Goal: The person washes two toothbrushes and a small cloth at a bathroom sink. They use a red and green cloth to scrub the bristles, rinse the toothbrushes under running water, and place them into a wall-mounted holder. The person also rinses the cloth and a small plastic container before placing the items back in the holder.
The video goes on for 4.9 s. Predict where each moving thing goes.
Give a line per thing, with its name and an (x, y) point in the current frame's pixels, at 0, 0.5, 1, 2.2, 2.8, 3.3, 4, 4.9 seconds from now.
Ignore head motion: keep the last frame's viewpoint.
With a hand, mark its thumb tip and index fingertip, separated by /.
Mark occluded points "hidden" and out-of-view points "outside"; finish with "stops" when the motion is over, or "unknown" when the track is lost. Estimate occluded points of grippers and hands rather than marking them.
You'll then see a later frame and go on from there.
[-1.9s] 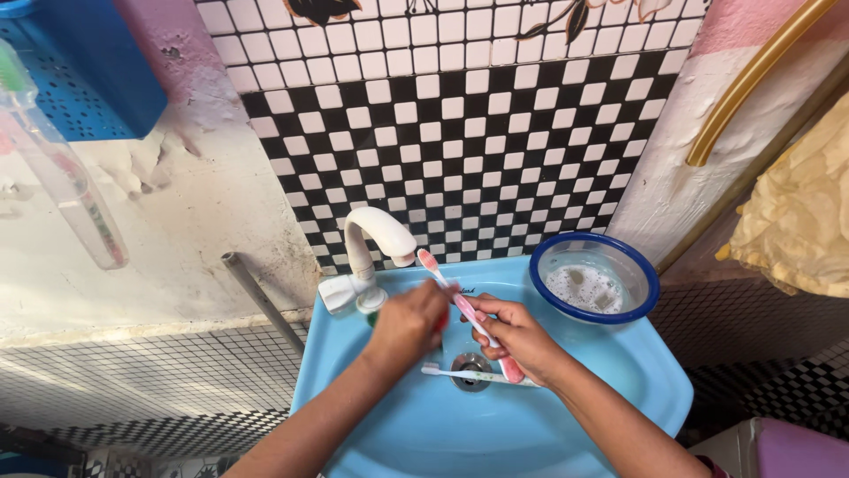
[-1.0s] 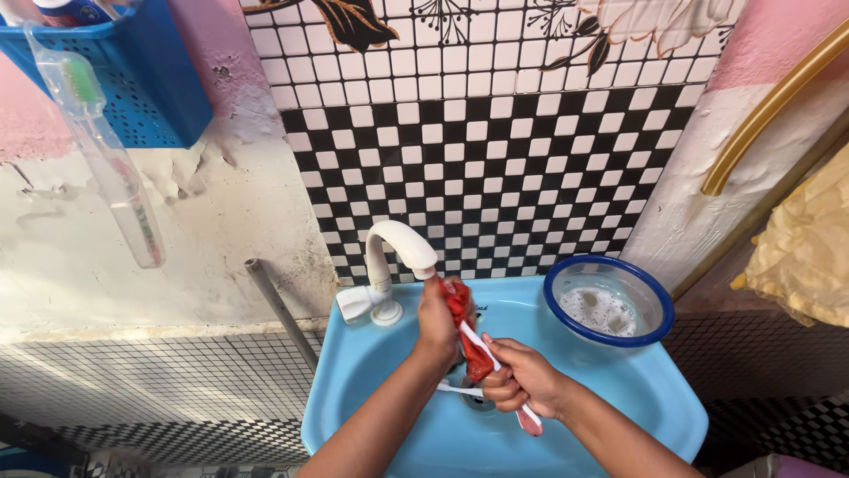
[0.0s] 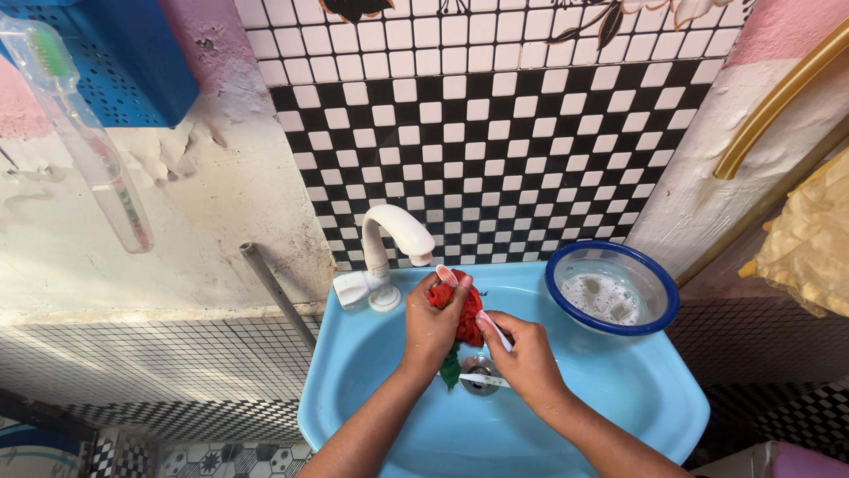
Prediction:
pink and white toothbrush: (488, 323) (486, 328) (486, 316) (492, 311) (504, 309) (502, 316) (505, 315) (669, 325)
red and green cloth: (458, 323) (446, 330) (452, 339) (452, 308) (484, 347) (500, 366) (480, 321) (611, 253)
left hand: (470, 281)/(465, 287) (464, 294)/(471, 299) (470, 305)/(472, 296) (461, 302)/(467, 276) (499, 317)/(500, 305) (503, 339)/(510, 320) (501, 315)/(497, 307) (634, 202)/(630, 197)
right hand: (481, 323)/(475, 323) (488, 320)/(475, 338) (490, 309)/(483, 317) (536, 340)/(523, 364) (536, 342)/(514, 328) (537, 343)/(515, 343) (542, 348)/(523, 350) (673, 353)/(662, 326)

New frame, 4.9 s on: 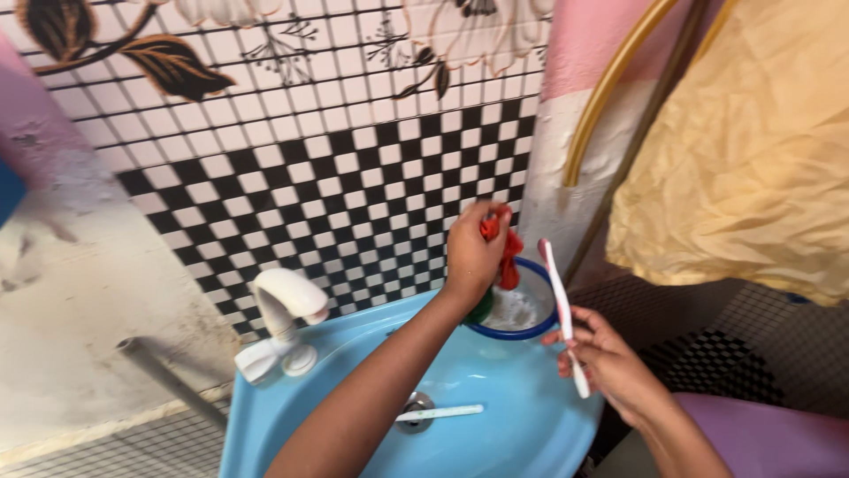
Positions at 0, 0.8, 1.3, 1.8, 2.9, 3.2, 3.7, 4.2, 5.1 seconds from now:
pink and white toothbrush: (562, 315) (564, 342) (523, 349) (399, 352) (419, 381) (423, 375) (427, 381) (426, 375) (429, 382)
red and green cloth: (499, 263) (513, 276) (484, 291) (371, 346) (373, 353) (373, 349) (389, 342) (381, 339) (395, 349)
left hand: (506, 215)/(503, 211) (503, 279)/(513, 264) (494, 276)/(473, 257) (362, 284)/(373, 316) (378, 340)/(371, 333) (387, 332)/(393, 331) (403, 331)/(404, 325) (387, 318)/(406, 346) (397, 328)/(406, 339)
right hand: (570, 339)/(559, 316) (565, 339)/(552, 334) (519, 353)/(509, 341) (417, 375)/(413, 352) (424, 394)/(418, 368) (427, 394)/(422, 370) (429, 391)/(425, 376) (432, 392)/(428, 374) (433, 396)/(429, 380)

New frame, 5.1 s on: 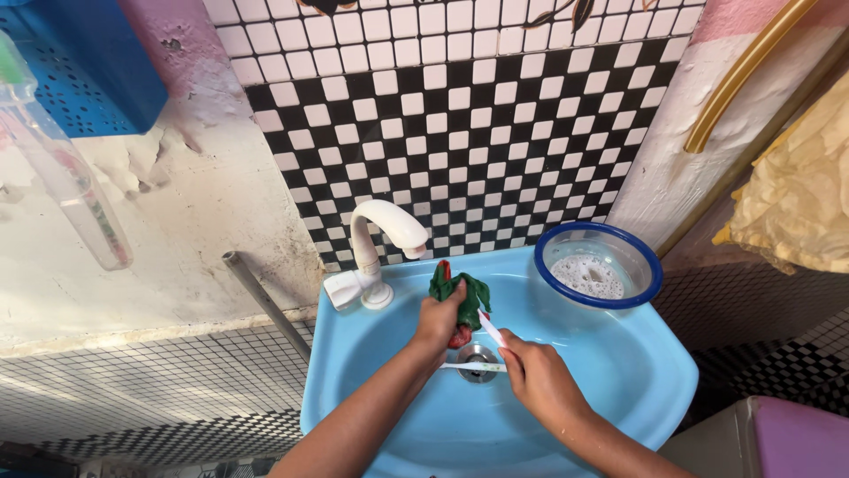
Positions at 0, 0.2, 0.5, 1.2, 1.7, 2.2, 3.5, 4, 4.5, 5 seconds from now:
pink and white toothbrush: (497, 337) (501, 335) (505, 335) (491, 303) (480, 314) (492, 302) (435, 340) (460, 357) (394, 297) (420, 311)
red and green cloth: (463, 300) (468, 301) (460, 284) (418, 275) (416, 280) (421, 348) (434, 409) stops
left hand: (466, 281)/(472, 294) (483, 309)/(455, 268) (466, 270)/(474, 282) (387, 238)/(437, 251) (409, 252)/(428, 283) (433, 340)/(406, 332) (338, 251)/(331, 266) (440, 266)/(448, 292) (361, 213)/(366, 248) (394, 238)/(414, 247)
right hand: (501, 352)/(498, 335) (503, 352)/(499, 334) (499, 348)/(497, 329) (510, 331)/(518, 356) (538, 304)/(520, 356) (511, 334)/(519, 321) (407, 283)/(409, 294) (428, 306)/(420, 309) (431, 351)/(412, 347) (432, 346)/(439, 365)

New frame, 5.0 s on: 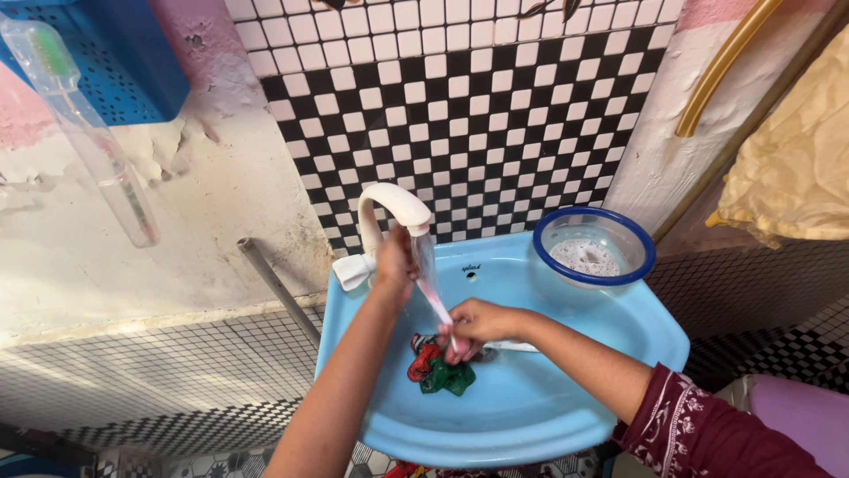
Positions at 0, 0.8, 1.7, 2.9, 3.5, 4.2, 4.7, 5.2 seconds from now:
pink and white toothbrush: (428, 292) (445, 332) (429, 305) (424, 297) (446, 339) (437, 323) (450, 329) (449, 291)
left hand: (403, 224)/(421, 233) (432, 265)/(434, 254) (422, 233)/(425, 219) (415, 223)/(420, 227) (446, 270)/(429, 271) (355, 284)/(348, 263) (352, 289)/(354, 253) (447, 296)/(454, 263)
right hand: (440, 323)/(447, 342) (444, 364)/(447, 374) (415, 287)/(432, 310) (425, 343)/(427, 356) (426, 313)/(421, 326) (414, 310)/(409, 325) (428, 315)/(421, 329) (443, 299)/(439, 300)

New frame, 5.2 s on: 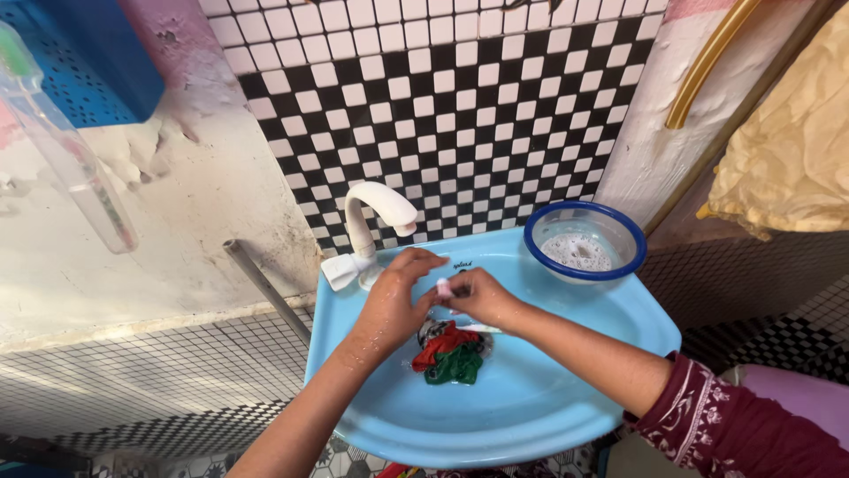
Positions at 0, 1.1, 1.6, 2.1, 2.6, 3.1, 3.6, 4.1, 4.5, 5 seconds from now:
pink and white toothbrush: (443, 292) (429, 312) (456, 297) (457, 288) (432, 285) (416, 307) (416, 315) (405, 305) (410, 304) (422, 300)
small clear plastic toothbrush cap: hidden hidden hidden (555, 235) (465, 280) (449, 299) (445, 323) (444, 308) (451, 301) (451, 304)
left hand: (440, 297)/(447, 264) (433, 296)/(419, 286) (469, 277)/(457, 270) (494, 294)/(478, 275) (469, 289)/(453, 285) (429, 306)/(427, 301) (440, 316)/(435, 321) (437, 311)/(429, 315) (444, 310)/(428, 309) (456, 306)/(439, 298)
right hand: (437, 300)/(433, 301) (537, 280)/(530, 278) (590, 262)/(583, 243) (551, 250)/(554, 229) (462, 298)/(469, 282) (443, 315)/(441, 300) (449, 328)/(438, 321) (452, 316)/(444, 305) (449, 312)/(439, 299) (451, 310)/(450, 300)

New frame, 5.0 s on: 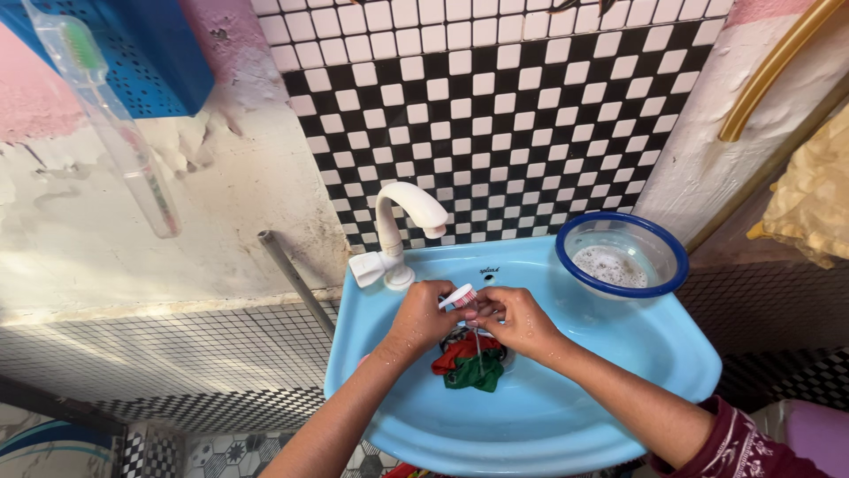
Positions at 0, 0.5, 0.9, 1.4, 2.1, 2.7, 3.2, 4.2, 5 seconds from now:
pink and white toothbrush: (442, 307) (444, 295) (446, 299) (450, 304) (457, 310) (431, 330) (446, 309) (462, 309) (440, 332)
small clear plastic toothbrush cap: (471, 313) (474, 294) (477, 295) (481, 307) (482, 315) (475, 303) (475, 305) (487, 301) (481, 297)
left hand: (475, 316)/(458, 306) (480, 309)/(466, 286) (480, 303)/(478, 273) (478, 314)/(470, 309) (486, 322)/(468, 318) (468, 298)/(472, 297) (475, 317)/(465, 314) (486, 313)/(470, 310) (472, 290)/(473, 299)
right hand: (471, 319)/(470, 309) (486, 300)/(481, 279) (483, 305)/(484, 289) (482, 319)/(482, 302) (493, 328)/(481, 312) (479, 318)/(469, 288) (481, 317)/(472, 295) (485, 308)/(475, 298) (483, 304)/(475, 290)

